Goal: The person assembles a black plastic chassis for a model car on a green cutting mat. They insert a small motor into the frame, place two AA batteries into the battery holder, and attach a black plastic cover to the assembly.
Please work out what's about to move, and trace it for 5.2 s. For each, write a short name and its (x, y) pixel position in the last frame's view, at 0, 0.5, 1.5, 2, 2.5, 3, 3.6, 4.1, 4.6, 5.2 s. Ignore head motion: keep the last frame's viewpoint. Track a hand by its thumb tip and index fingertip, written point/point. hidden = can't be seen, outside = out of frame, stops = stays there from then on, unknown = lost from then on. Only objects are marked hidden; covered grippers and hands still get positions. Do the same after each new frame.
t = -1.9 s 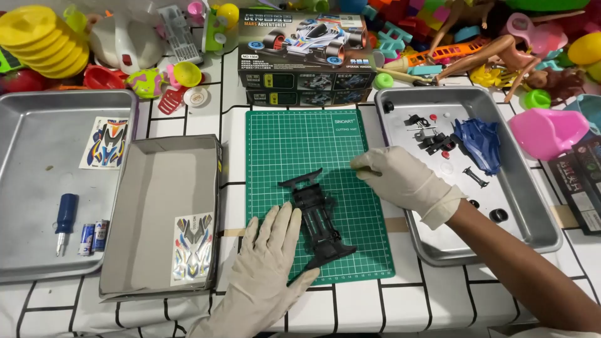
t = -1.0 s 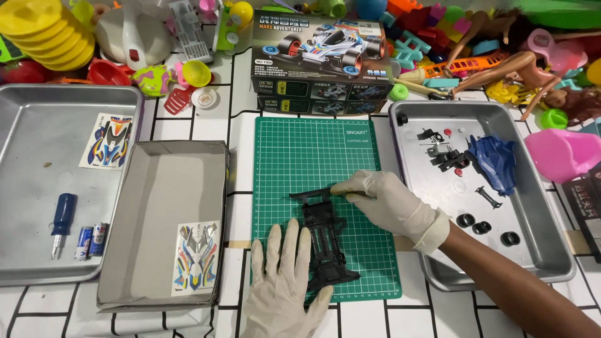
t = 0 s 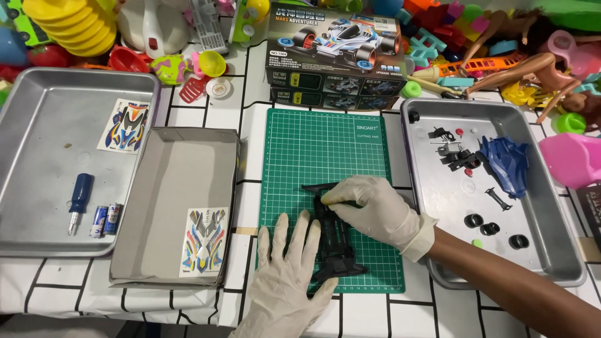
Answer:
right hand: (329, 205)/(323, 201) (329, 208)/(326, 205) (330, 210)/(323, 198) (329, 205)/(324, 198) (328, 223)/(326, 202) (359, 202)/(355, 166) (466, 165)/(457, 141) (474, 143)/(459, 134) (473, 148)/(461, 144) (473, 143)/(465, 139)

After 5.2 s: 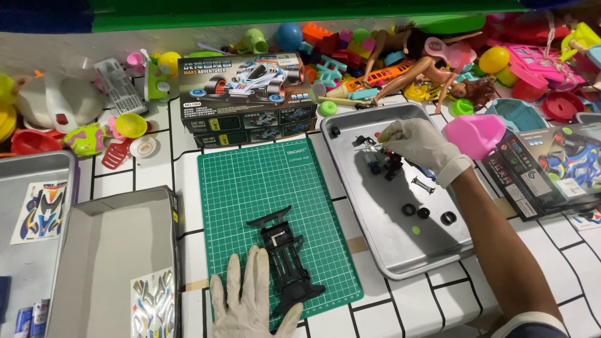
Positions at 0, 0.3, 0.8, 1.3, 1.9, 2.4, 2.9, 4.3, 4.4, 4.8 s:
small metal contact clip: hidden hidden hidden hidden (357, 173) (353, 166) (282, 239) (290, 246) (289, 246) (286, 241)
right hand: (387, 144)/(381, 142) (378, 142)/(373, 136) (354, 172)/(341, 164) (355, 176)/(347, 173) (362, 172)/(355, 172) (358, 164)/(351, 162) (284, 238)/(288, 246) (293, 254)/(286, 245) (291, 251)/(287, 243) (290, 240)/(280, 239)

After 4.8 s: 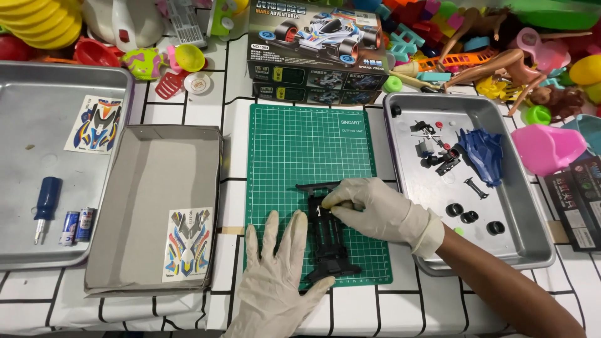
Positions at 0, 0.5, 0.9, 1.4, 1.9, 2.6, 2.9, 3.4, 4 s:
small silver motor: (424, 148) (424, 148) (424, 148) (424, 148) (424, 148) hidden hidden hidden (446, 129)
left hand: (334, 279)/(305, 216) (334, 279)/(304, 217) (334, 279)/(305, 216) (340, 286)/(301, 211) (348, 298)/(298, 214) (346, 310)/(287, 220) (348, 309)/(295, 222) (343, 296)/(288, 215) (338, 288)/(296, 214)
right hand: (333, 209)/(322, 206) (332, 212)/(324, 212) (328, 211)/(323, 212) (506, 170)/(461, 76) outside (424, 143)/(438, 152) (426, 147)/(432, 151) (459, 127)/(462, 118) (440, 141)/(448, 118)

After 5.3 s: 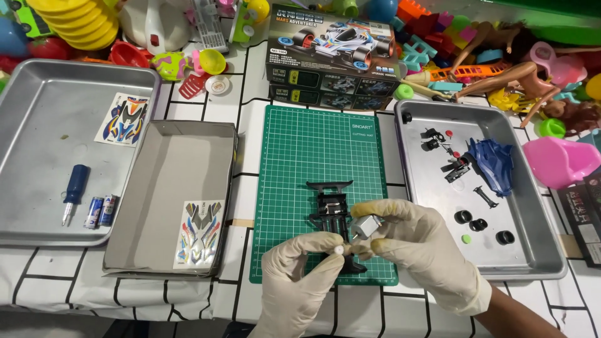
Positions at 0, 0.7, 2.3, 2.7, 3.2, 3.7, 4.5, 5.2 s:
small silver motor: (367, 226) (363, 246) (371, 261) (371, 262) (367, 260) (362, 250) (337, 207) (331, 198)
tiny white pinion gear: (339, 250) hidden hidden hidden hidden (343, 243) (326, 206) (324, 204)
left hand: (344, 254)/(338, 242) (355, 263)/(344, 252) (352, 289)/(346, 261) (342, 299)/(342, 258) (342, 294)/(349, 262) (353, 255)/(341, 220) (356, 278)/(314, 203) (353, 275)/(315, 203)
right hand: (373, 245)/(357, 210) (371, 261)/(373, 232) (376, 268)/(377, 248) (376, 267)/(377, 250) (371, 262)/(373, 248) (364, 258)/(373, 239) (337, 210)/(335, 208) (347, 213)/(334, 203)

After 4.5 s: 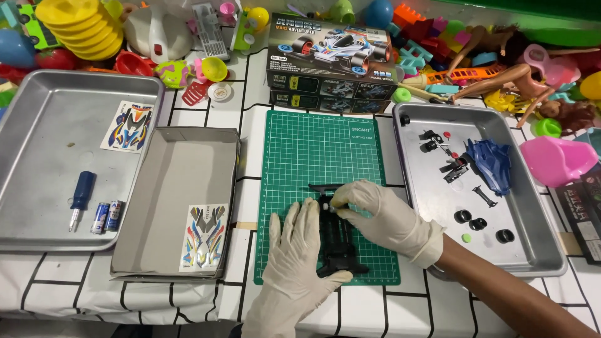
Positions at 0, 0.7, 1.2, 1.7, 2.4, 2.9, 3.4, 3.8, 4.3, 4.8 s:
small silver motor: (336, 206) (334, 205) (333, 206) (336, 209) (336, 207) (344, 215) (342, 216) (339, 216) (336, 217) (333, 210)
tiny white pinion gear: (326, 206) (324, 204) (324, 206) (326, 209) (324, 208) (331, 215) (328, 216) (326, 218) (322, 219) (323, 211)
left hand: (357, 277)/(315, 203) (354, 274)/(315, 203) (353, 275)/(315, 204) (354, 273)/(315, 208) (351, 277)/(315, 208) (345, 279)/(317, 212) (348, 263)/(312, 210) (339, 245)/(336, 232) (350, 248)/(317, 201) (366, 289)/(313, 216)
right hand: (337, 210)/(335, 207) (346, 212)/(334, 203) (367, 222)/(335, 206) (376, 216)/(335, 208) (349, 196)/(344, 178) (373, 202)/(390, 164) (350, 246)/(347, 231) (344, 251)/(342, 239) (347, 223)/(349, 206) (338, 211)/(356, 217)

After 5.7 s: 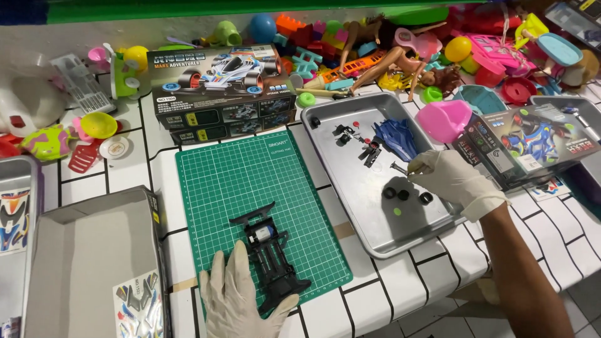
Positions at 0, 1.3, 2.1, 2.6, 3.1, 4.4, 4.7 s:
small black clip with metal contact: (342, 130) (353, 132) (329, 169) (280, 279) (283, 271) stops
left hand: (304, 296)/(238, 244) (301, 294)/(241, 246) (306, 296)/(235, 245) (277, 282)/(276, 278) (275, 276)/(276, 277) stops
right hand: (408, 179)/(407, 173) (363, 130)/(354, 129) (335, 169)/(327, 169) (291, 277)/(290, 281) (297, 280)/(291, 263) (299, 274)/(288, 265) (298, 277)/(289, 259)

